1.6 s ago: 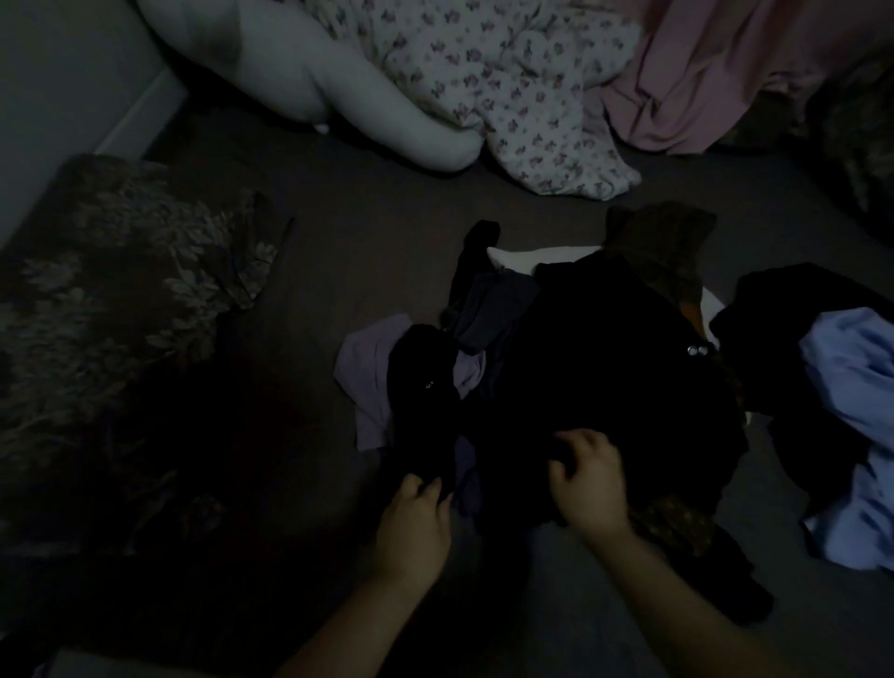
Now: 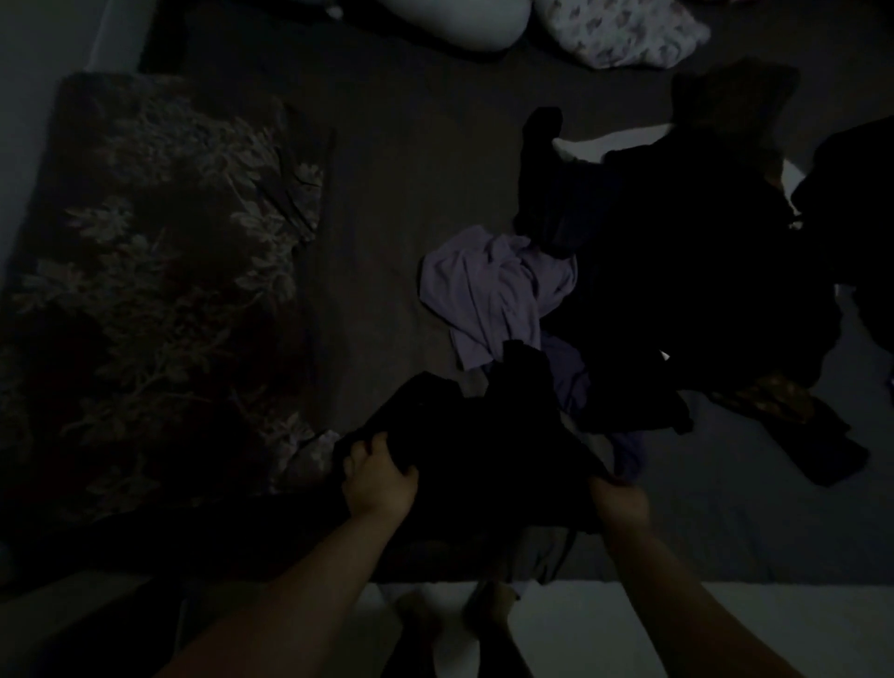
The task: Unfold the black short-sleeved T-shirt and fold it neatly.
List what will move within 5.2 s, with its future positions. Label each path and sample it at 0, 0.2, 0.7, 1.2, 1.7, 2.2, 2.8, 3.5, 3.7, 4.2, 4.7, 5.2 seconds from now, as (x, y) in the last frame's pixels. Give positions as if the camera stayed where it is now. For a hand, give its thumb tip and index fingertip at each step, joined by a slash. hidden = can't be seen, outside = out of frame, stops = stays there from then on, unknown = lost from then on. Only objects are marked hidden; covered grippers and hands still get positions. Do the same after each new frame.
black T-shirt: (489, 454) (507, 467) (480, 452) (514, 425) (514, 425) (514, 425) (495, 443) (482, 406) (490, 388) (485, 397) (459, 407) (474, 296)
light purple T-shirt: (492, 291) (492, 291) (485, 284) (498, 280) (789, 129) (755, 215) (762, 212) stops
dark indigo garment: (570, 217) (570, 217) (570, 217) (575, 210) (772, 212) (721, 288) (707, 292) stops
left hand: (411, 461)/(382, 430) (420, 436)/(388, 405) (383, 358)/(373, 343) (509, 264)/(501, 269) (757, 169)/(783, 187) (718, 278)/(730, 249) (440, 375)/(405, 357) (377, 295)/(388, 279) (374, 275)/(366, 261) (381, 405)/(344, 411) (327, 440)/(317, 429) (274, 237)/(278, 229)
right hand: (591, 484)/(592, 490) (652, 464)/(642, 504) (478, 324)/(501, 255) (520, 295)/(537, 261) (812, 137)/(834, 99) (772, 237)/(777, 230) (546, 376)/(547, 358) (540, 289)/(546, 285) (559, 281)/(575, 260) (405, 314)/(415, 286) (398, 284)/(399, 268) (548, 97)/(567, 94)

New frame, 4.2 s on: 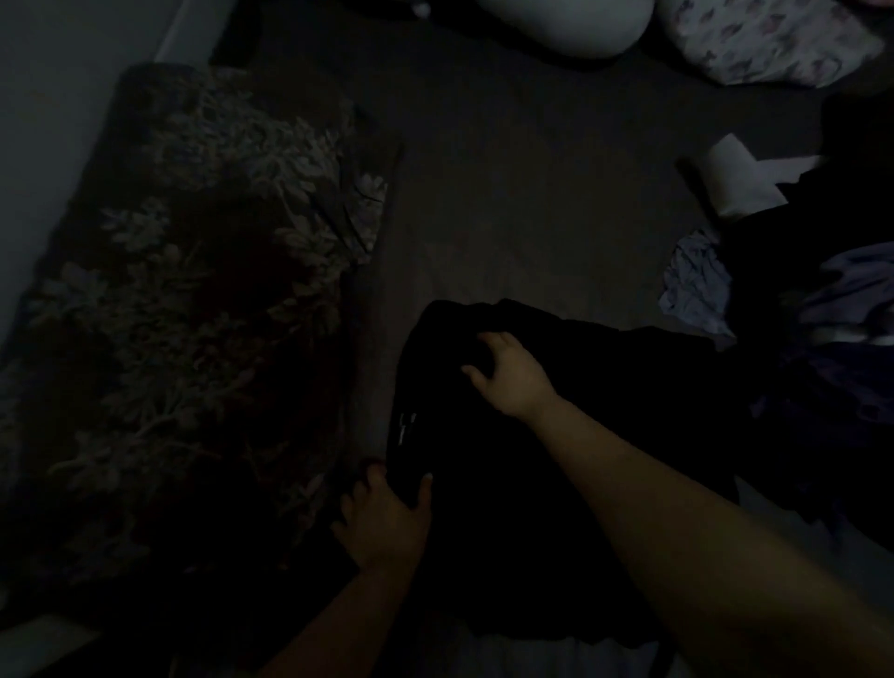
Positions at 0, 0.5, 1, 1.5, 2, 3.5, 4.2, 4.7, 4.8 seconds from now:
black T-shirt: (552, 482) (519, 494) (583, 393) hidden hidden (550, 383) (525, 419) (539, 465) (546, 460)
left hand: (422, 474)/(377, 472) (351, 516)/(342, 497) (312, 281)/(320, 267) unknown
right hand: (464, 366)/(479, 330) (460, 329)/(463, 307) (729, 109)/(759, 107) unknown

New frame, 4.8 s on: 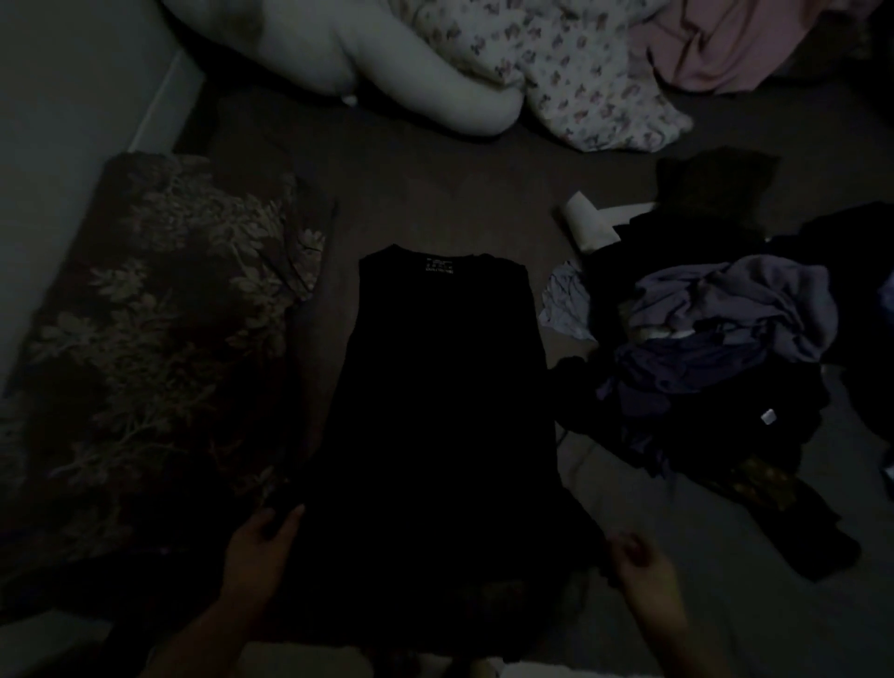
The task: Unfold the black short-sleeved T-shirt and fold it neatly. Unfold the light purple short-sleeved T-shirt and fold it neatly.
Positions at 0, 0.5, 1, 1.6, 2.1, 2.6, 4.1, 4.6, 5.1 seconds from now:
black T-shirt: (447, 440) (445, 332) (456, 322) (451, 325) (390, 307) (390, 327) (432, 350) (438, 346) (459, 247)
left hand: (302, 517)/(298, 526) (325, 286)/(333, 287) (375, 366)/(344, 366) (352, 389)/(338, 395) (389, 343)/(405, 346) (366, 409)/(370, 415) (401, 361)/(390, 368) (413, 333)/(381, 335) (439, 239)/(403, 226)
right hand: (608, 549)/(603, 556) (578, 284)/(569, 288) (533, 381)/(549, 383) (548, 378)/(554, 378) (348, 348)/(351, 307) (424, 318)/(440, 319) (473, 389)/(479, 387) (473, 346)/(480, 352) (494, 240)/(517, 235)

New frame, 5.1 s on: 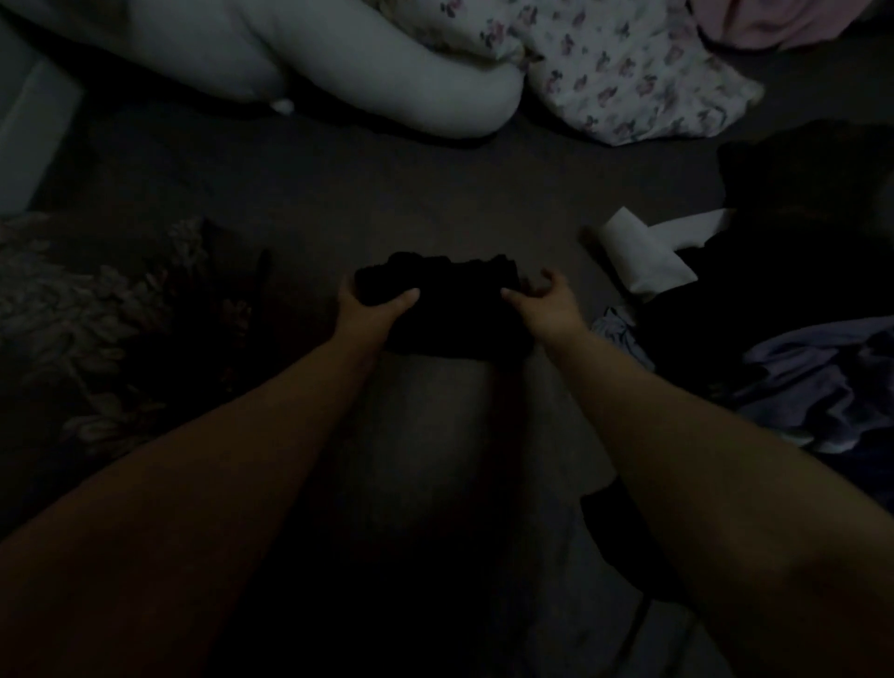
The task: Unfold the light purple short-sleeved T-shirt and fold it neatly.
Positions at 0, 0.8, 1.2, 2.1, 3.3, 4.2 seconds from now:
light purple T-shirt: (817, 377) (889, 375) outside (515, 628) (621, 668) (702, 666)
left hand: (417, 300)/(364, 280) (535, 439)/(502, 390) (869, 534)/(865, 560) outside outside outside
right hand: (501, 291)/(533, 276) (890, 417)/outside outside outside unknown

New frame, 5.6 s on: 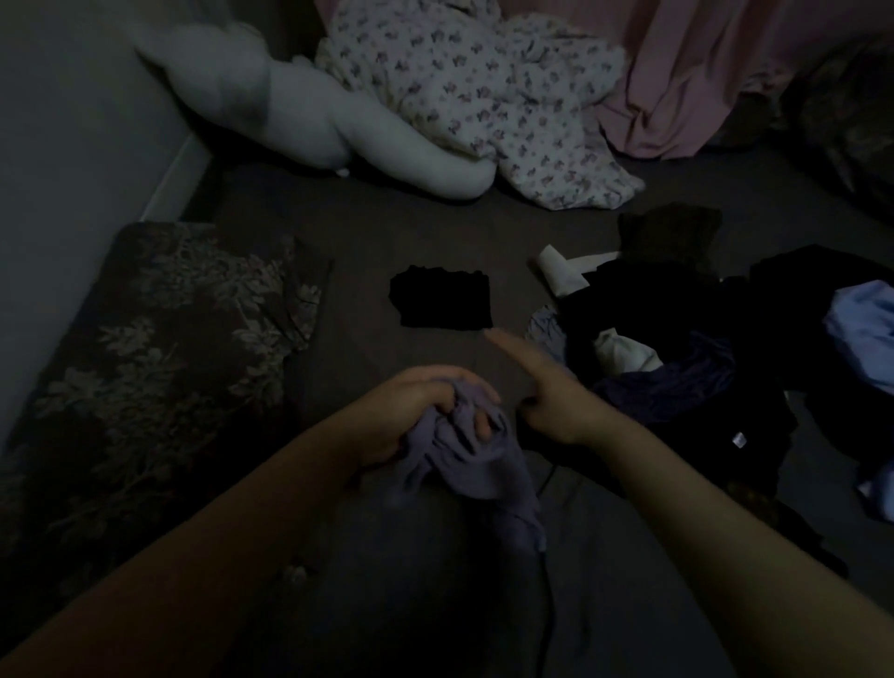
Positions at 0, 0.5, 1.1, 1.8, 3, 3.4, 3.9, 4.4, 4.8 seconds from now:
light purple T-shirt: (472, 461) (475, 438) (521, 598) (450, 450) (463, 470) (454, 469) (399, 457) (404, 470) (402, 473)
left hand: (453, 409)/(488, 404) (408, 356)/(431, 338) (377, 484)/(366, 510) (370, 323)/(374, 326) (364, 417)/(361, 421) (341, 384)/(333, 386) (301, 391)/(299, 393) (350, 383)/(338, 385) (335, 431)/(316, 419)
right hand: (514, 404)/(489, 336) (530, 414)/(533, 407) (678, 515)/(686, 532) (509, 338)/(521, 349) (598, 378)/(593, 394) (569, 377)/(568, 382) (334, 403)/(346, 393) (453, 484)/(482, 463) (466, 518)/(489, 488)

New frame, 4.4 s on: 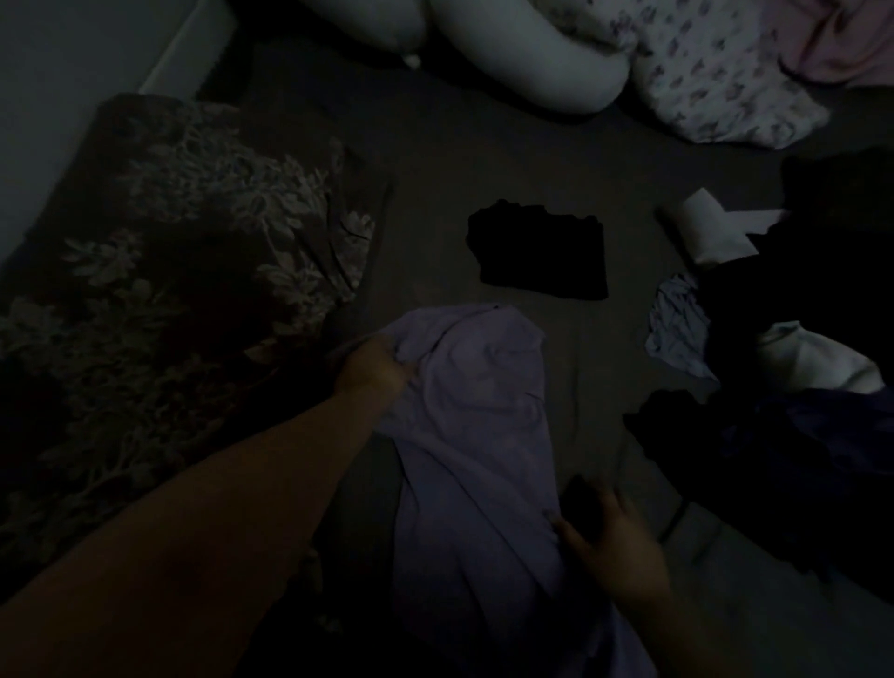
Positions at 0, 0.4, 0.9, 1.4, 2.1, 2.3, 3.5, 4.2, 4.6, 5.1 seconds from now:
light purple T-shirt: (475, 482) (480, 494) (488, 498) (470, 485) (473, 493) (474, 500) (490, 536) (485, 515) (481, 475) (519, 402)
left hand: (409, 354)/(391, 354) (391, 426)/(363, 403) outside/(478, 660) (373, 664)/(378, 668) outside outside/(416, 633) outside (397, 401)/(389, 407) (408, 362)/(404, 374) (415, 301)/(396, 303)
right hand: (548, 516)/(581, 485) (568, 572)/(595, 526) outside outside outside outside outside (555, 397)/(548, 412) (490, 325)/(495, 344) (574, 260)/(600, 257)

